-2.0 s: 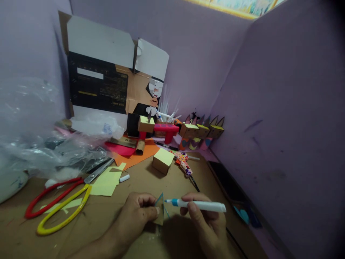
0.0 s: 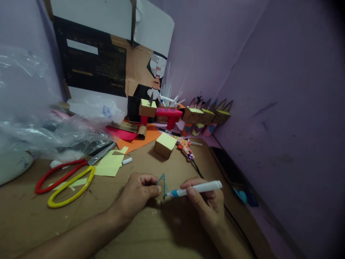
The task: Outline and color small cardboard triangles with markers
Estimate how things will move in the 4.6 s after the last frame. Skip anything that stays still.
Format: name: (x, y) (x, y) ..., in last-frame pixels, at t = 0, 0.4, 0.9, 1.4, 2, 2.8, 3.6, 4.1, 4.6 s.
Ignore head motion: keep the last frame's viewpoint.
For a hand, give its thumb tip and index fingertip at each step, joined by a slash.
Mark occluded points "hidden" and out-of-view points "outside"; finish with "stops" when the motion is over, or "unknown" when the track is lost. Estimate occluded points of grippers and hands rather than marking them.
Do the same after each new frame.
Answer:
white marker with blue band: (194, 189) (189, 195) (190, 194) (197, 185) (193, 190) (196, 186) (197, 189) (195, 189) (190, 195)
right hand: (187, 187)/(181, 191) (181, 193)/(177, 199) (183, 191)/(179, 197) (187, 185)/(182, 181) (185, 189)/(180, 191) (187, 185)/(181, 181) (189, 187)/(183, 188) (185, 188)/(180, 185) (183, 194)/(179, 197)

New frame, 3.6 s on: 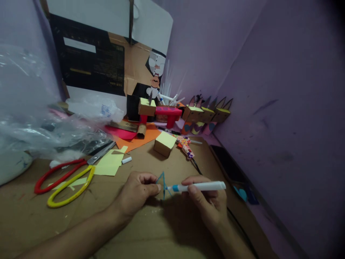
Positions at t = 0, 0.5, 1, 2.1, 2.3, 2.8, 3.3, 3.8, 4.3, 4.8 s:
white marker with blue band: (196, 187) (195, 187) (190, 194) (187, 167) (189, 163) (200, 158) (197, 168) (188, 181) (184, 192) (207, 154)
white marker cap: (127, 160) (127, 160) (127, 160) (127, 160) (127, 160) (125, 161) (150, 168) (151, 174) (150, 179) hidden
blue-edged cardboard triangle: (161, 186) (161, 186) (160, 186) (140, 167) (139, 181) (140, 175) stops
left hand: (165, 187)/(160, 191) (165, 187)/(161, 191) (163, 186)/(158, 189) (139, 169)/(134, 174) (137, 177)/(134, 184) (120, 154)/(122, 154) (150, 168)/(151, 171) (154, 177)/(157, 178) (151, 178)/(151, 182) (143, 166)/(146, 167)
right hand: (188, 186)/(183, 186) (185, 186)/(180, 184) (182, 192)/(179, 195) (180, 155)/(185, 167) (184, 151)/(183, 162) (197, 151)/(191, 158) (192, 160)/(184, 160) (177, 171)/(174, 170) (169, 178)/(169, 179) (201, 160)/(197, 152)

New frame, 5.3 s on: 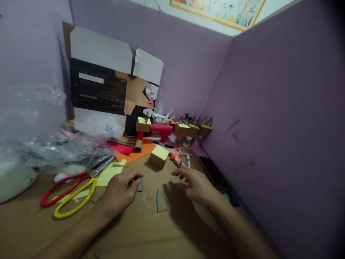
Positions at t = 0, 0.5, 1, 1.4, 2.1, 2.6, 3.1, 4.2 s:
blue-edged cardboard triangle: (140, 186) (140, 183) (146, 177) (151, 182) (152, 183) (152, 182) (156, 188) (157, 190)
blue-edged cardboard triangle: (161, 202) (154, 201) (160, 178) (158, 181) (156, 182) (154, 182) (157, 187) (158, 190)
left hand: (138, 179)/(142, 178) (140, 185)/(137, 183) (147, 178)/(141, 177) (151, 182)/(145, 183) (153, 182)/(146, 185) (153, 182)/(148, 184) (156, 190)/(154, 191) (156, 189)/(155, 194)
right hand: (181, 185)/(173, 175) (162, 210)/(160, 197) (162, 182)/(167, 179) (156, 188)/(161, 183) (153, 189)/(158, 185) (154, 189)/(159, 187) (156, 183)/(156, 185) (156, 183)/(157, 186)

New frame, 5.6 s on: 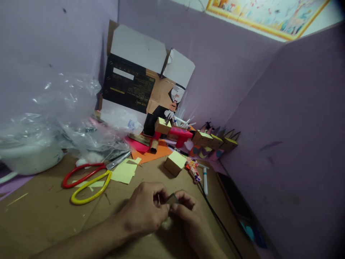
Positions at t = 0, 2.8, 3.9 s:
blue-edged cardboard triangle: (171, 201) (190, 195) (191, 200)
blue-edged cardboard triangle: (172, 201) (190, 195) (191, 200)
scissors with red and yellow handles: (99, 176) (149, 193) (154, 201)
left hand: (167, 207)/(167, 207) (138, 205)/(158, 180) (136, 211)/(165, 185)
right hand: (172, 206)/(173, 202) (187, 199)/(187, 194) (182, 202)/(180, 199)

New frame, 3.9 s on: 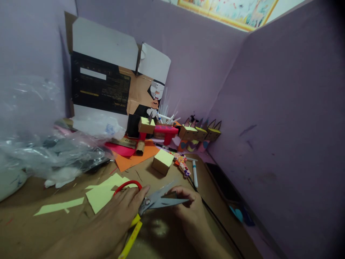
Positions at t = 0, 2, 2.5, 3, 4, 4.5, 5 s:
blue-edged cardboard triangle: (178, 199) (166, 198) (159, 198) (164, 194) (127, 177) (114, 166) (118, 166)
blue-edged cardboard triangle: (178, 199) (166, 198) (159, 198) (164, 194) (127, 177) (115, 166) (119, 166)
scissors with red and yellow handles: (140, 209) (133, 219) (131, 215) (102, 190) stops
left hand: (120, 226)/(150, 190) (125, 224)/(136, 221) (123, 230)/(134, 220) (102, 189)/(109, 180) (122, 181)/(118, 176) (108, 169)/(104, 163) (112, 169)/(108, 165)
right hand: (169, 204)/(167, 201) (163, 201)/(164, 201) (159, 200)/(160, 199) (164, 200)/(165, 197) (165, 191)/(161, 180) (111, 229)/(114, 195) outside/(106, 224)

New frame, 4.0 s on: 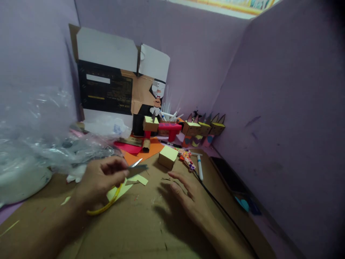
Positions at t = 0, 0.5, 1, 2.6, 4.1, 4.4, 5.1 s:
blue-edged cardboard triangle: (136, 170) (123, 161) (126, 162) hidden (142, 174) stops
blue-edged cardboard triangle: (136, 170) (124, 161) (127, 162) (159, 185) (188, 155) (193, 155) (188, 162)
small cardboard box with yellow top: (168, 157) (168, 157) (168, 157) (168, 157) (168, 157) (168, 161) (170, 172)
left hand: (131, 174)/(128, 170) (118, 164)/(115, 159) (122, 164)/(118, 161) unknown
right hand: (170, 183)/(166, 173) (125, 214)/(126, 187) outside/(120, 212) (164, 189)/(162, 185) (190, 155)/(193, 154) (195, 155)/(198, 154) (191, 162)/(194, 161)

